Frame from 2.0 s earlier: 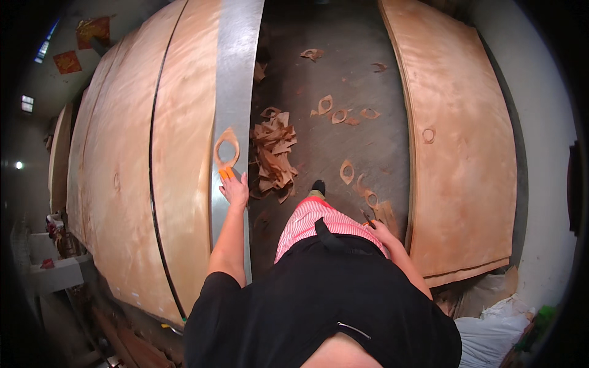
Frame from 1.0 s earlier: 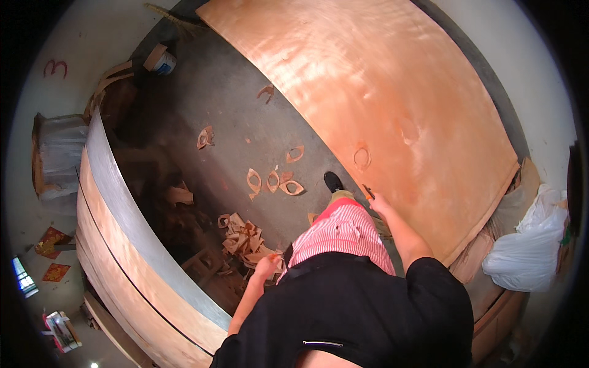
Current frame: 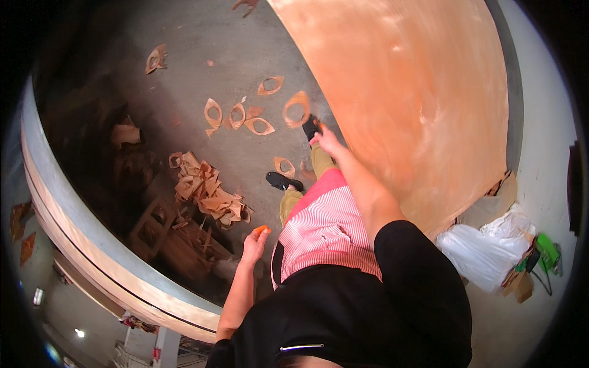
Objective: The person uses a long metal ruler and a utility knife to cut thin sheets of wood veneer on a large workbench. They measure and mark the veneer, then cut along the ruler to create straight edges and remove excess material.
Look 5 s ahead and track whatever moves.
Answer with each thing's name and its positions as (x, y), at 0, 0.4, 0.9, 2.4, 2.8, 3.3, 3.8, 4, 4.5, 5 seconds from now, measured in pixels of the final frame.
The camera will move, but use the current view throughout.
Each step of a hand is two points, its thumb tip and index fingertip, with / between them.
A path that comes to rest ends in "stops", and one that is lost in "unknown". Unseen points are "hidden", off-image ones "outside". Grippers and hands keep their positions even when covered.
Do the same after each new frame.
black utility knife: (318, 128) (330, 154) (290, 158) (99, 232) (128, 224) (192, 185) (165, 245) (167, 271) (144, 277) (130, 255)
ring-shaped veneer scrap: (296, 109) (212, 140) (212, 140) hidden hidden hidden hidden hidden hidden hidden
large veneer sheet with a knot hole: (97, 264) (97, 264) (97, 264) (138, 277) (146, 275) (168, 273) (155, 278) (151, 285) (164, 271) (171, 278)
long black rod: (92, 262) (92, 262) (92, 262) (92, 262) (92, 262) (92, 262) (168, 267) (169, 276) (166, 311) (175, 302)
left hand: (265, 231)/(265, 228) (256, 243)/(255, 238) (211, 255)/(216, 248) (202, 302)/(199, 295) (237, 297)/(234, 290) (264, 274)/(276, 267) (184, 293)/(182, 281) (187, 291)/(182, 283) (177, 325)/(170, 317) (189, 306)/(184, 299)
right hand: (319, 133)/(318, 124) (332, 160)/(328, 151) (291, 168)/(287, 161) (97, 237)/(99, 235) (126, 229)/(130, 228) (176, 189)/(184, 186) (168, 246)/(167, 247) (162, 267)/(164, 273) (143, 278)/(142, 281) (129, 253)/(124, 257)

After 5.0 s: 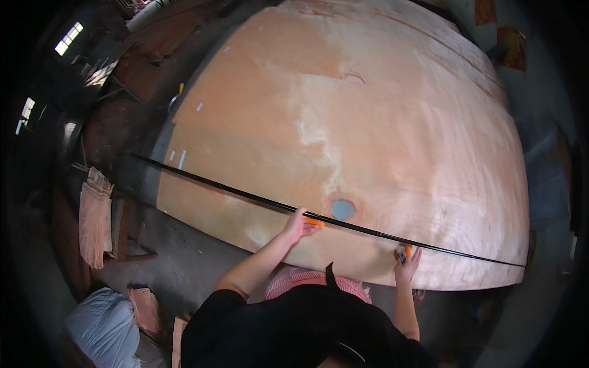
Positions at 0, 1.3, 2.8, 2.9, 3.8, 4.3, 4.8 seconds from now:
black utility knife: (401, 257) (293, 291) (124, 206) (119, 205) (92, 223) (95, 223) (90, 229)
large veneer sheet with a knot hole: (336, 193) (312, 182) stops
long black rod: (331, 221) (335, 119) stops
small veneer sheet: hidden (97, 225) (97, 225) (97, 225) (95, 229) (100, 231) (95, 243)
left hand: (305, 208)/(317, 216) (215, 303)/(221, 303) (123, 256)/(128, 257) (123, 258)/(128, 258) (138, 278)/(142, 275) (137, 273)/(141, 272) (127, 275)/(131, 276)
right hand: (402, 260)/(409, 247) (292, 292)/(289, 287) (123, 209)/(127, 206) (119, 209)/(122, 206) (92, 225)/(88, 222) (96, 226)/(93, 221) (92, 229)/(90, 233)

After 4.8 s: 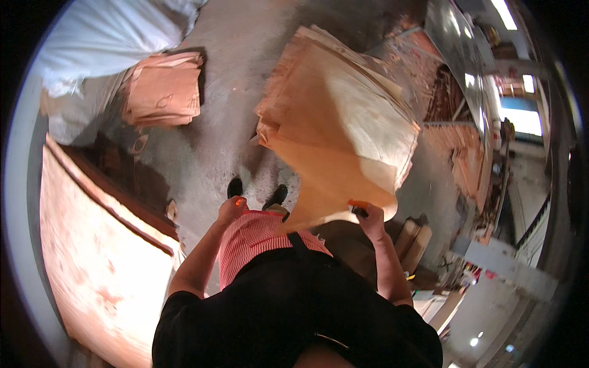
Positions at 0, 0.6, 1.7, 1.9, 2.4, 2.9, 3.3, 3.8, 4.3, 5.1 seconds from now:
black utility knife: (361, 212) (331, 282) outside outside outside outside outside outside outside outside
small veneer sheet: (327, 179) (309, 242) (308, 365) (305, 364) (302, 363) (296, 363) (301, 366) stops
left hand: (245, 202)/(242, 200) (280, 231)/(289, 208) (336, 356)/(337, 354) (332, 362)/(333, 359) outside/(320, 366) (312, 365)/(317, 364) (305, 366)/(313, 367) (310, 363)/(317, 364) (306, 367)/(315, 366) outside/(315, 366)
right hand: (358, 210)/(354, 202) (324, 278)/(328, 275) outside outside outside outside outside outside outside outside

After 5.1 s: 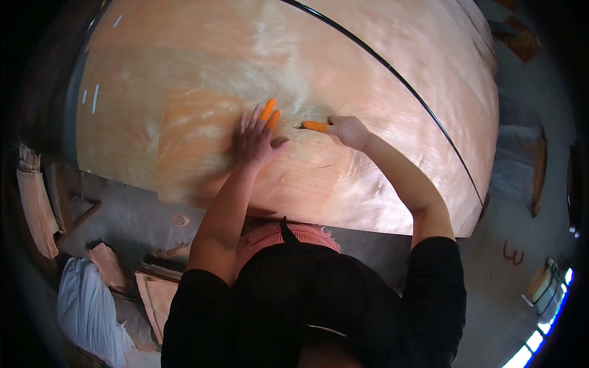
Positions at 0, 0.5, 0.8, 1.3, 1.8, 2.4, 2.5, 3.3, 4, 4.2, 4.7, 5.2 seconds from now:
black utility knife: (318, 128) (334, 169) (328, 186) (330, 179) (353, 167) (348, 163) (332, 179) (354, 241) (510, 305) (517, 282) (505, 263) (524, 277)
small veneer sheet: (253, 154) (253, 154) (253, 154) (253, 154) (253, 154) (247, 159) (246, 161) (283, 27) outside stops
long white tape strip: hidden hidden hidden hidden hidden hidden hidden hidden hidden (516, 346) (516, 346) (527, 319)
left hand: (285, 141)/(278, 112) (296, 147)/(302, 127) (294, 147)/(301, 126) (294, 146)/(300, 126) (293, 148)/(299, 125) (293, 142)/(288, 109) (290, 140)/(284, 106) outside (243, 180)/(249, 165) (269, 212)/(276, 200) (291, 238)/(299, 229) (303, 242)/(311, 233)
right hand: (335, 132)/(327, 129) (338, 184)/(339, 177) (328, 198)/(331, 189) (331, 195)/(332, 189) (348, 174)/(353, 167) (346, 169)/(352, 153) (337, 184)/(341, 166) (350, 238)/(352, 232) (519, 292)/(519, 287) (530, 284)/(528, 279) (526, 258)/(523, 254) (532, 272)/(535, 263)

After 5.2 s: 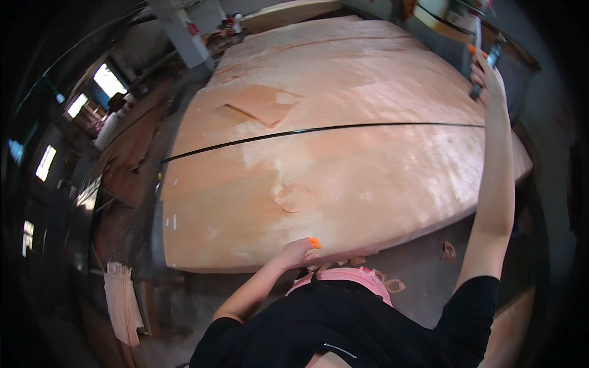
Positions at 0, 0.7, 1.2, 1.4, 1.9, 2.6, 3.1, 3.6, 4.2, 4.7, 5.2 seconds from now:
black utility knife: (487, 68) (357, 240) (392, 223) (389, 227) (372, 218) (330, 237) (336, 229) (328, 206) (345, 216) (293, 195) (293, 203)
long white tape strip: (478, 39) (437, 118) (422, 118) (420, 118) (428, 113) stops
short white tape piece: hidden hidden hidden hidden hidden (315, 237) (319, 223) (314, 199) stops
short white tape piece: hidden hidden hidden hidden hidden hidden hidden hidden (333, 212) (281, 198) (275, 202)
left hand: (314, 257)/(317, 248) (387, 208)/(388, 197) (376, 213)/(376, 209) (375, 209)/(378, 209) (354, 208)/(358, 205) (314, 232)/(313, 231) (312, 224)/(310, 205) (315, 222)/(312, 204) (317, 226)/(320, 209) (289, 224)/(282, 209) (282, 219)/(274, 204)
right hand: (475, 55)/(468, 51) (349, 237)/(351, 241) (382, 221)/(380, 218) (376, 220)/(373, 223) (361, 224)/(359, 226) (328, 244)/(329, 246) (328, 231)/(326, 236) (320, 207)/(321, 212) (346, 221)/(346, 223) (286, 199)/(289, 205) (286, 207)/(287, 212)

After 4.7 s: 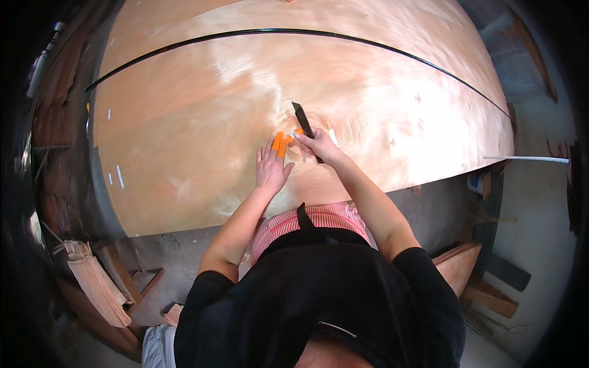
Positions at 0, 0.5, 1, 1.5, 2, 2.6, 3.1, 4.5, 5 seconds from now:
black utility knife: (306, 130) (297, 134) (312, 114) (315, 122) (326, 161) (353, 120) (289, 14) (257, 284) (227, 278)
small veneer sheet: outside outside outside outside outside outside outside (168, 238) (132, 282)
short white tape piece: (291, 135) (277, 136) (273, 133) stops
left hand: (292, 164)/(283, 143) (284, 158)/(270, 136) (286, 158)/(276, 136) (298, 136)/(297, 124) (310, 176)/(312, 155) (236, 111)/(220, 97) (228, 106)/(208, 97) (176, 268)/(173, 262) (146, 303)/(144, 297)
right hand: (298, 136)/(299, 144) (286, 139)/(287, 144) (308, 126)/(309, 131) (316, 132)/(318, 136) (317, 160)/(316, 170) (348, 126)/(345, 121) (300, 16)/(299, 10) (260, 288)/(252, 282) (228, 283)/(223, 280)

